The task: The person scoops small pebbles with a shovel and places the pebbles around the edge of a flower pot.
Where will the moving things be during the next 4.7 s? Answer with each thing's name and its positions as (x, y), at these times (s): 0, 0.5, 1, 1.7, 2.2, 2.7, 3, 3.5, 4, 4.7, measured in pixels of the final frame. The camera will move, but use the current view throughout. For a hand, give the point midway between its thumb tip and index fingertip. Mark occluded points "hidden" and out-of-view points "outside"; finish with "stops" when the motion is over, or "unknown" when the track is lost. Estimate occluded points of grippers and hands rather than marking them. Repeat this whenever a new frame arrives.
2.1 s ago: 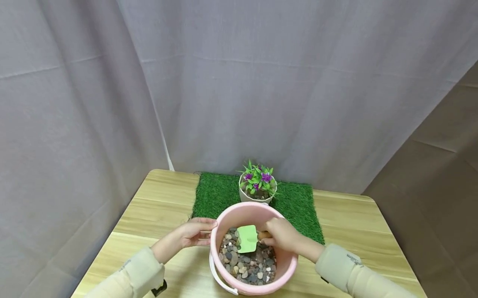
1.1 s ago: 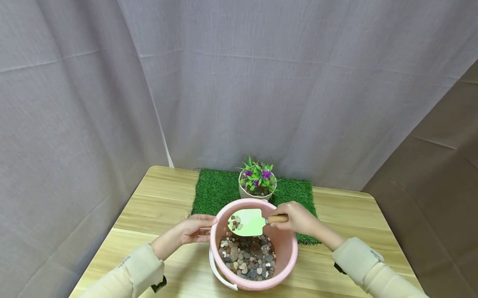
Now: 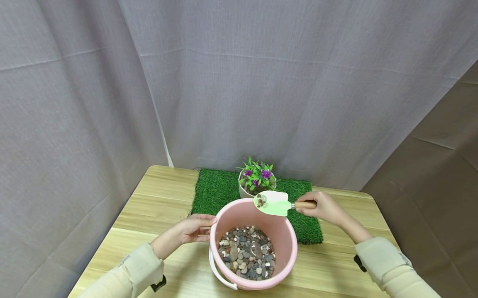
green shovel with wooden handle: (279, 204) (293, 197) (304, 191) (298, 185) (292, 179) (290, 175) (296, 174) (314, 180) (313, 183) (279, 206)
scoop of small brown and white pebbles: (261, 200) (275, 192) (287, 185) (282, 180) hidden hidden hidden hidden hidden hidden
right hand: (304, 207) (316, 200) (327, 194) (318, 188) (312, 185) (311, 181) (316, 179) (334, 186) (336, 190) (305, 209)

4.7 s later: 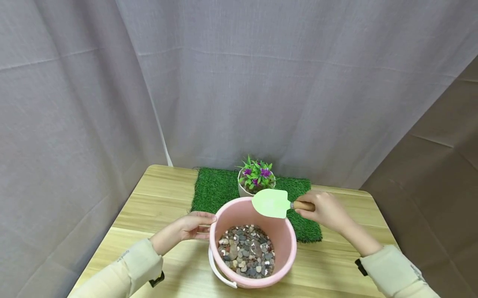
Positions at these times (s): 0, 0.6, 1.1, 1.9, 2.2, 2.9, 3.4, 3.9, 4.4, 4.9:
green shovel with wooden handle: (279, 204) (267, 223) (256, 228) (253, 231) (248, 234) (246, 230) (251, 227) (255, 222) (272, 206) (290, 198)
scoop of dark gray pebbles: hidden hidden hidden hidden hidden (229, 230) (230, 227) (234, 221) (252, 202) (272, 191)
right hand: (304, 207) (291, 226) (278, 229) (273, 228) (270, 231) (265, 228) (273, 225) (279, 220) (297, 210) (314, 202)

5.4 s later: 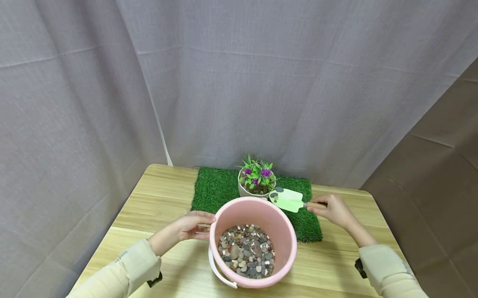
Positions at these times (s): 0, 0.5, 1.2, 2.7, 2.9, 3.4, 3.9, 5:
green shovel with wooden handle: (294, 201) (283, 200) (275, 192) (281, 202) (273, 215) (260, 230) (257, 232) (246, 230)
right hand: (315, 205) (302, 204) (297, 195) (304, 205) (301, 215) (281, 226) (277, 227) (271, 230)

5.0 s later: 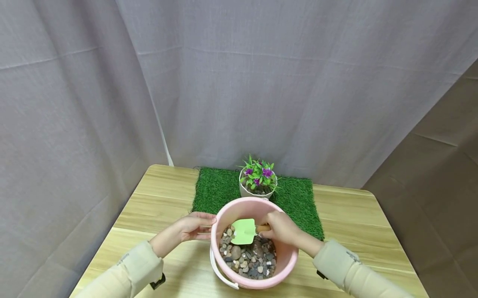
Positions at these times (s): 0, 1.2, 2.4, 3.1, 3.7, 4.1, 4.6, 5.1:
green shovel with wooden handle: (248, 231) (253, 227) (289, 202) (291, 199) (275, 192) (277, 189) (288, 187) (290, 191)
scoop of tan pebbles: (230, 232) (231, 225) (269, 195) (272, 192) hidden hidden hidden hidden
right hand: (273, 230) (278, 225) (314, 207) (311, 202) (294, 198) (298, 192) (310, 191) (310, 195)

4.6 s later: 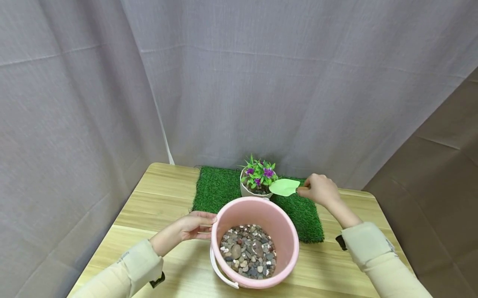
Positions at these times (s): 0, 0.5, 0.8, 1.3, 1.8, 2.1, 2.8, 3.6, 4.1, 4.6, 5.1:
green shovel with wooden handle: (289, 187) (292, 191) (279, 203) (274, 217) (267, 227) (266, 231) (261, 257) (247, 246) (248, 229) (259, 220) (279, 205)
small scoop of beige pebbles: hidden hidden hidden hidden hidden hidden hidden (227, 252) (224, 231) (236, 219) (257, 200)
right hand: (312, 192) (312, 196) (303, 206) (298, 221) (288, 228) (288, 230) (283, 250) (270, 241) (272, 227) (284, 219) (303, 207)

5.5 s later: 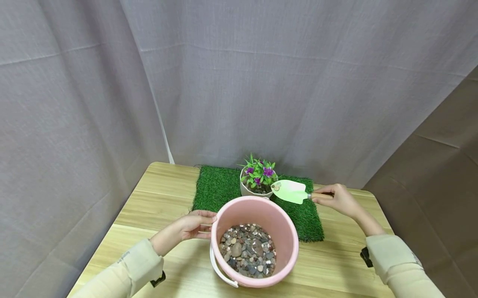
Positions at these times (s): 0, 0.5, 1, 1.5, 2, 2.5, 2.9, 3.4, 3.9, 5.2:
green shovel with wooden handle: (297, 193) (304, 178) (290, 173) (284, 170) (299, 166) (292, 177) (259, 223) (247, 243) (253, 242) (248, 233)
small scoop of beige pebbles: (276, 186) (286, 170) hidden hidden hidden hidden hidden hidden hidden hidden
right hand: (319, 197) (324, 182) (308, 178) (303, 173) (320, 170) (315, 180) (287, 222) (269, 236) (274, 232) (272, 229)

